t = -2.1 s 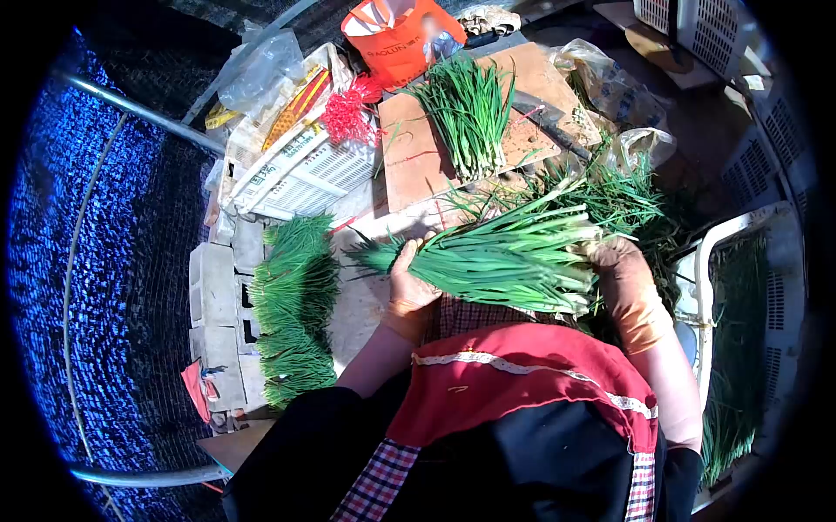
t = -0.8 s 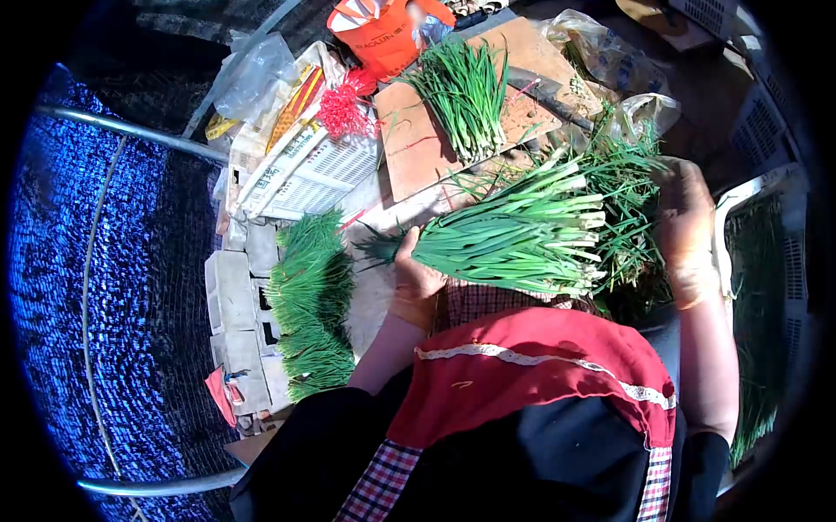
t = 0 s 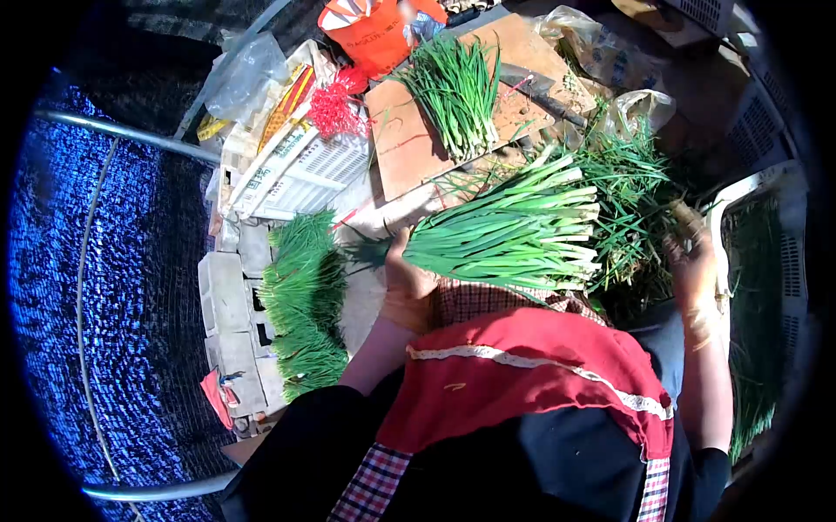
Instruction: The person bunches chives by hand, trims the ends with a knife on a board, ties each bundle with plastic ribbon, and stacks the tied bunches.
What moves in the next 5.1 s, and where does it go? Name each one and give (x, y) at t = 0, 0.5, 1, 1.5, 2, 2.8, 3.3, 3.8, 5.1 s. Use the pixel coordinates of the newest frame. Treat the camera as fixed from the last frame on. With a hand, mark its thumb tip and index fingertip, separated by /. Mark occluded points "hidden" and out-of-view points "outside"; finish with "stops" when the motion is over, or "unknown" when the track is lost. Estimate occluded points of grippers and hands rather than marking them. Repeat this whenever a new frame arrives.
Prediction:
bunch of green chives: (494, 235) (492, 235) (489, 234) (379, 187) (382, 131) (328, 73) (616, 60) (581, 70) (422, 65)
left hand: (404, 227)/(437, 217) (408, 225)/(440, 212) (407, 227)/(441, 216) (313, 150)/(337, 131) (336, 68)/(378, 69) (274, 16)/(299, 14) outside (631, 83)/(634, 61) (392, 30)/(398, 33)
right hand: (664, 231)/(666, 216) (585, 251)/(583, 243) (570, 271)/(566, 243) (664, 233)/(663, 195) (655, 272)/(645, 208) (640, 277)/(665, 151) (601, 91)/(568, 32) (562, 99)/(537, 69) (605, 198)/(621, 170)

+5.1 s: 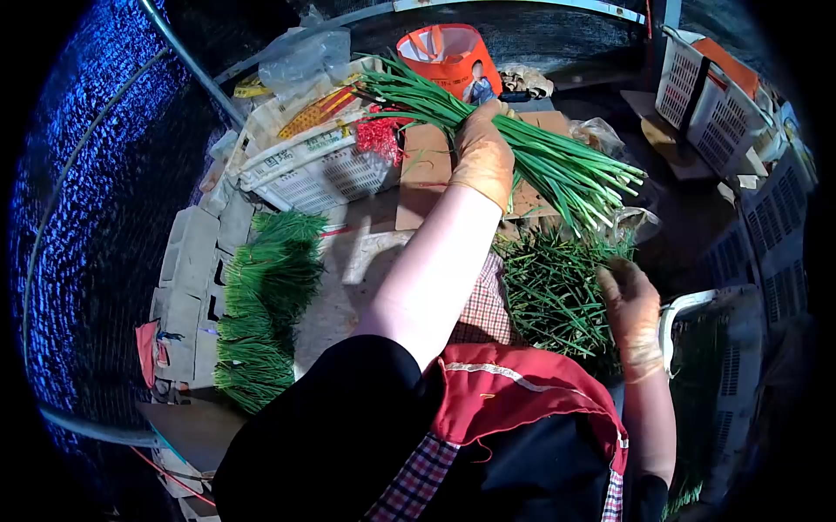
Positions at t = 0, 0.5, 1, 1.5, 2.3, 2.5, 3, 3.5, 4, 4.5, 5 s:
bunch of green chives: (507, 137) (508, 123) (463, 107) (471, 127) (476, 142) (477, 142) (482, 149) (479, 146) (479, 148) (476, 148) (473, 158)
left hand: (499, 101)/(501, 105) (536, 106)/(530, 101) (471, 76)/(479, 64) (487, 81)/(482, 91) (475, 124)/(462, 134) (493, 150)/(466, 150) (507, 179)/(466, 150) (507, 182)/(468, 149) (509, 183)/(473, 150) (477, 164)/(467, 159) (426, 195)/(426, 189)
right hand: (601, 275)/(614, 260) (590, 258)/(575, 263) (616, 252)/(626, 206) (479, 121)/(485, 123) (483, 191)/(500, 157) (499, 162)/(488, 169) (543, 174)/(539, 167) (518, 175)/(518, 178) (513, 171)/(511, 173) (476, 174)/(467, 169) (481, 181)/(468, 175)

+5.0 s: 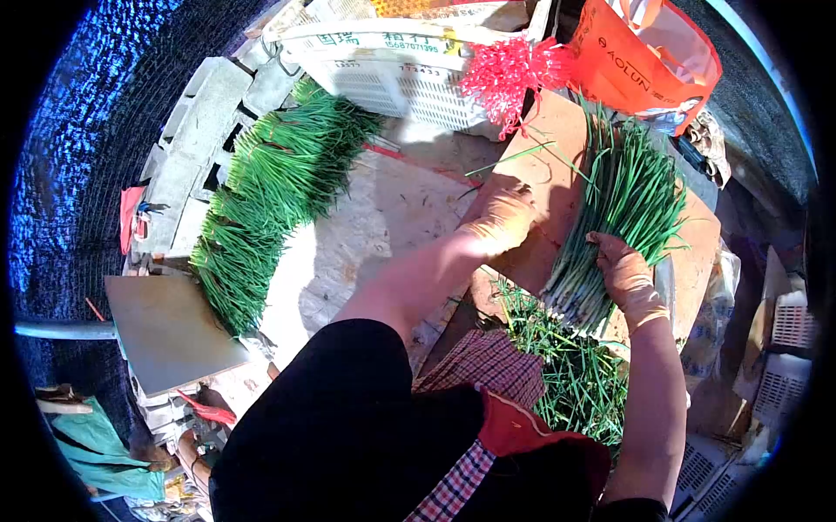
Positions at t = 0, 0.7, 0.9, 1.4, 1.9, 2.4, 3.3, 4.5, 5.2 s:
red plastic ribbon: (525, 222) (582, 233) (581, 228) (582, 236) (584, 231) (583, 234) (601, 246) (604, 275) (596, 246)
left hand: (521, 218)/(525, 205) (573, 240)/(571, 242) (561, 243)/(572, 224) (576, 239)/(579, 236) (576, 232)/(574, 228) (577, 240)/(577, 240) (593, 274)/(567, 188) (615, 247)/(570, 205) (601, 217)/(585, 232)
right hand: (598, 261)/(589, 239) (585, 255)/(579, 231) (585, 252)/(579, 227) (582, 251)/(580, 227) (583, 244)/(583, 227) (577, 245)/(578, 226) (595, 239)/(597, 235) (572, 372)/(583, 354) (624, 263)/(595, 250)

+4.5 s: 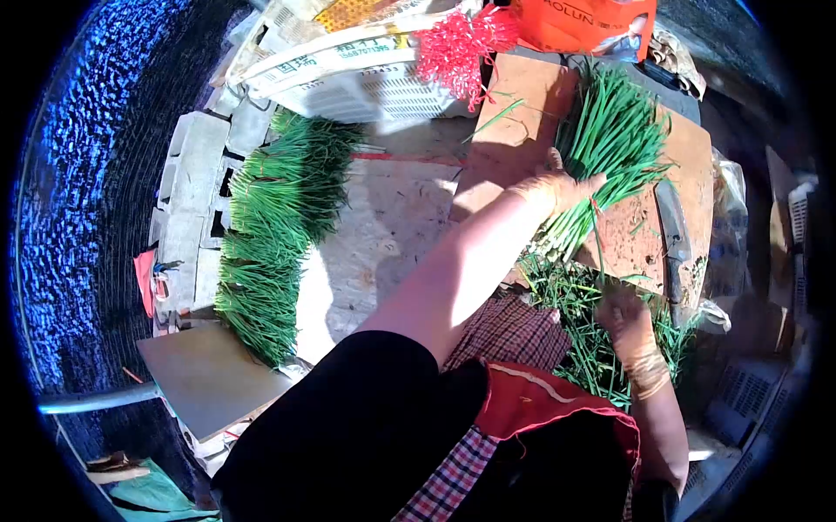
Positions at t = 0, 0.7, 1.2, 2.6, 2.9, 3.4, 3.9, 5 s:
bunch of green chives: (596, 163) (592, 162) (665, 115) (567, 190) (558, 180) (553, 194) (570, 201) (565, 208)
red plastic ribbon: (594, 205) (578, 188) hidden (625, 196) (624, 208) (619, 223) (624, 202) (622, 231)
left hand: (603, 179)/(551, 153) (580, 154)/(573, 175) (651, 199)/(648, 123) (572, 143)/(577, 131) (596, 233)/(612, 168) (579, 250)/(628, 188) (584, 219)/(641, 161) (599, 250)/(623, 174)
right hand: (596, 314)/(603, 293) (619, 194)/(589, 191) (631, 219)/(645, 181) (632, 265)/(637, 249) (626, 244)/(649, 163) (622, 249)/(638, 189) (605, 246)/(606, 233) (632, 270)/(622, 275)

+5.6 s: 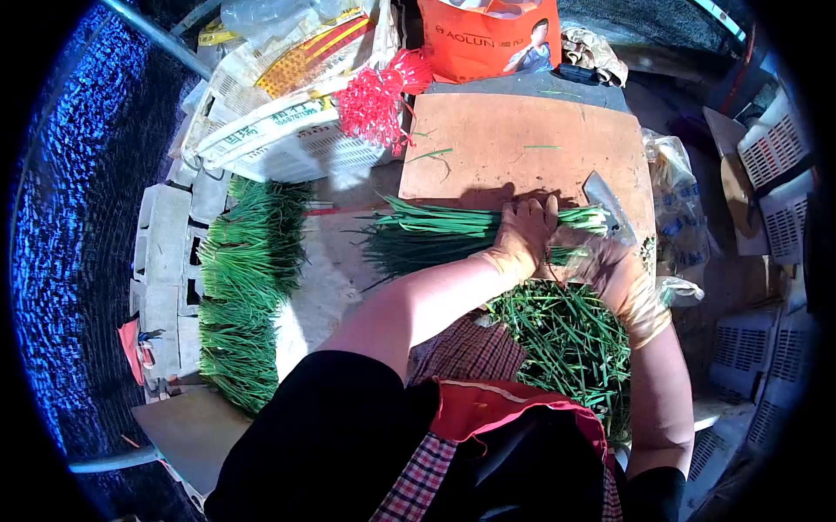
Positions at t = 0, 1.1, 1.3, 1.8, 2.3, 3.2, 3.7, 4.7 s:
bunch of green chives: (486, 235) (491, 236) (493, 233) (493, 235) (490, 234) (492, 230) (492, 231) (509, 238)
knife with dark handle: (614, 219) (614, 219) (618, 229) (625, 247) (616, 260) (607, 241) (601, 238) (641, 233)
left hand: (535, 234)/(547, 199) (535, 255)/(551, 201) (572, 267)/(579, 187) (566, 236)/(569, 193) (570, 235)/(570, 208) (571, 228)/(576, 197) (577, 267)/(588, 190) (546, 265)/(556, 200)
right hand: (567, 265)/(559, 245) (616, 221)/(611, 215) (610, 267)/(622, 244) (631, 289)/(633, 279) (623, 298)/(632, 289) (613, 264)/(617, 266) (595, 264)/(599, 261) (562, 293)/(558, 284)

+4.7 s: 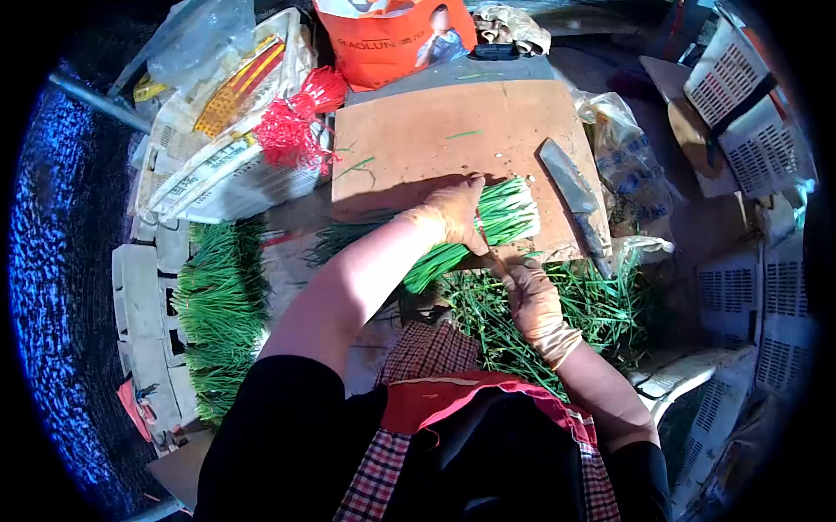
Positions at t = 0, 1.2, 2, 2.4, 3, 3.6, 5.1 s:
bunch of green chives: (438, 235) (370, 266) outside (499, 411) (477, 488) (527, 271) (564, 412)
red plastic ribbon: (481, 232) (218, 215) outside (328, 332) (310, 352) hidden (317, 296)
left hand: (480, 255)/(481, 186) (210, 245)/(244, 193) outside (294, 369)/(357, 304) (284, 393)/(349, 326) (293, 292)/(359, 246) (304, 324)/(388, 262)
right hand: (502, 280)/(496, 272) (613, 418)/(614, 405) outside/(570, 518) (722, 411)/(719, 394) outside/(600, 509) (662, 448)/(672, 438) (589, 494)/(628, 471)

